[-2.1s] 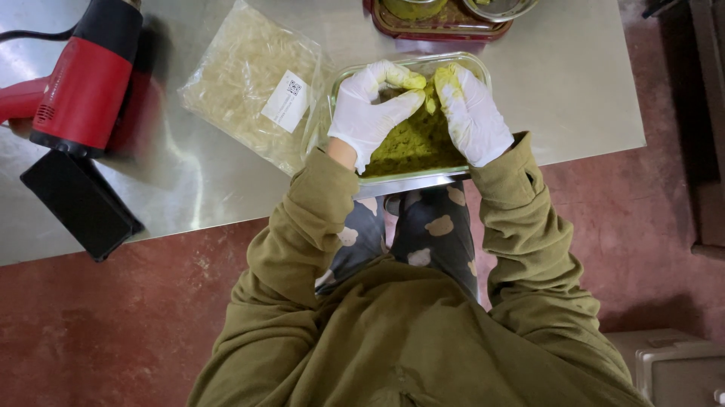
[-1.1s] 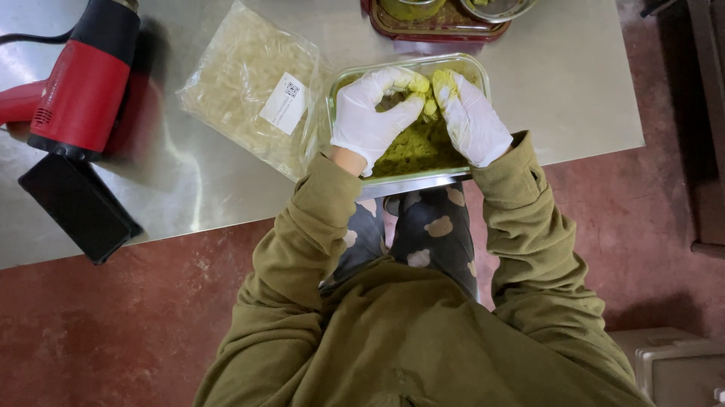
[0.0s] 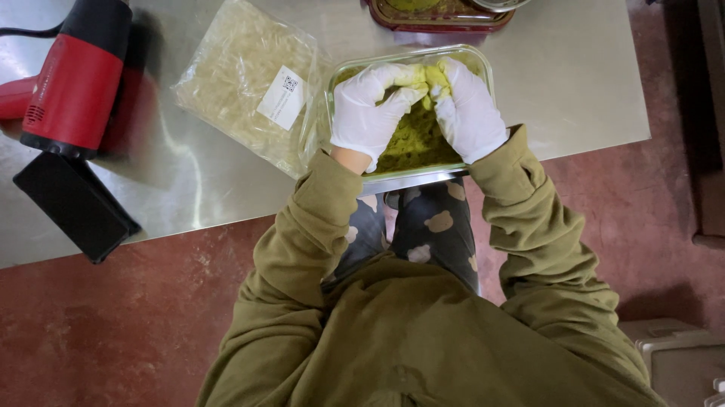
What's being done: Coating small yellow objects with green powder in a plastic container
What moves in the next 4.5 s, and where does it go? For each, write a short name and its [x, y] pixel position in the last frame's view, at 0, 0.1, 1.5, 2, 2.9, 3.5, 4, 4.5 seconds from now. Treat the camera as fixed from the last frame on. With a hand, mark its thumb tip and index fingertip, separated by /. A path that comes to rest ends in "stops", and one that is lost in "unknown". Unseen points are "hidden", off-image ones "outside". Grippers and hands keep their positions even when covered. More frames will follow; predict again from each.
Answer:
small powder-coated capsule: [427, 101] [427, 99] [421, 97] [418, 99] [417, 104] [412, 104] [421, 101] [423, 103]
left hand: [419, 91]/[420, 73] [422, 90]/[421, 66] [427, 108]/[434, 72] [432, 113]/[431, 85] [431, 121]/[435, 80] [429, 114]/[427, 84] [430, 114]/[427, 86] [430, 105]/[431, 81]
right hand: [437, 92]/[433, 68] [438, 81]/[421, 79] [424, 97]/[420, 93] [420, 105]/[419, 97] [429, 102]/[424, 91] [422, 106]/[426, 101] [421, 107]/[422, 98] [426, 104]/[427, 98]

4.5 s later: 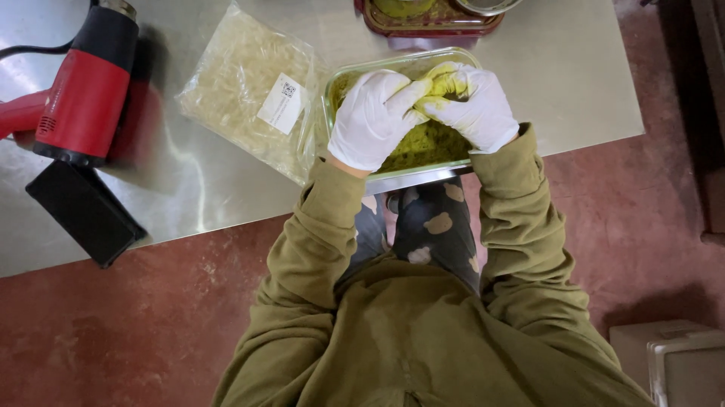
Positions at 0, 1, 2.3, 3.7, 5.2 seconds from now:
left hand: [423, 106]/[424, 82] [429, 96]/[421, 71] [360, 66]/[353, 44] [329, 152]/[324, 142] [404, 90]/[405, 64]
right hand: [420, 104]/[421, 99] [432, 88]/[424, 84] unknown

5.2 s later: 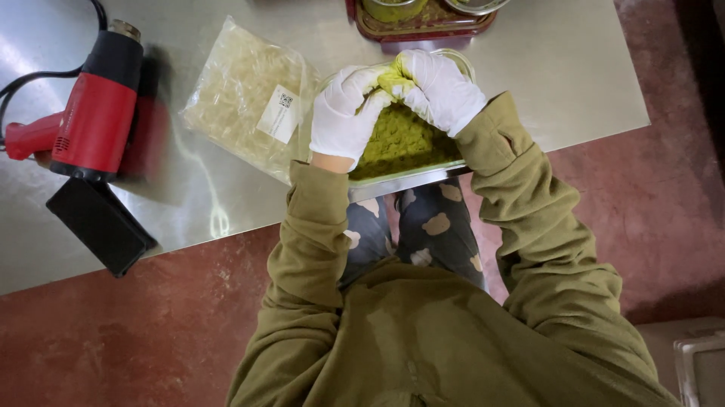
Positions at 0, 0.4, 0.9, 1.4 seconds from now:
left hand: [387, 94]/[387, 69] [379, 89]/[381, 66] [386, 82]/[389, 66] [378, 82]/[388, 67]
right hand: [392, 84]/[399, 84] [392, 82]/[405, 84] [396, 78]/[406, 84] [402, 66]/[412, 79]

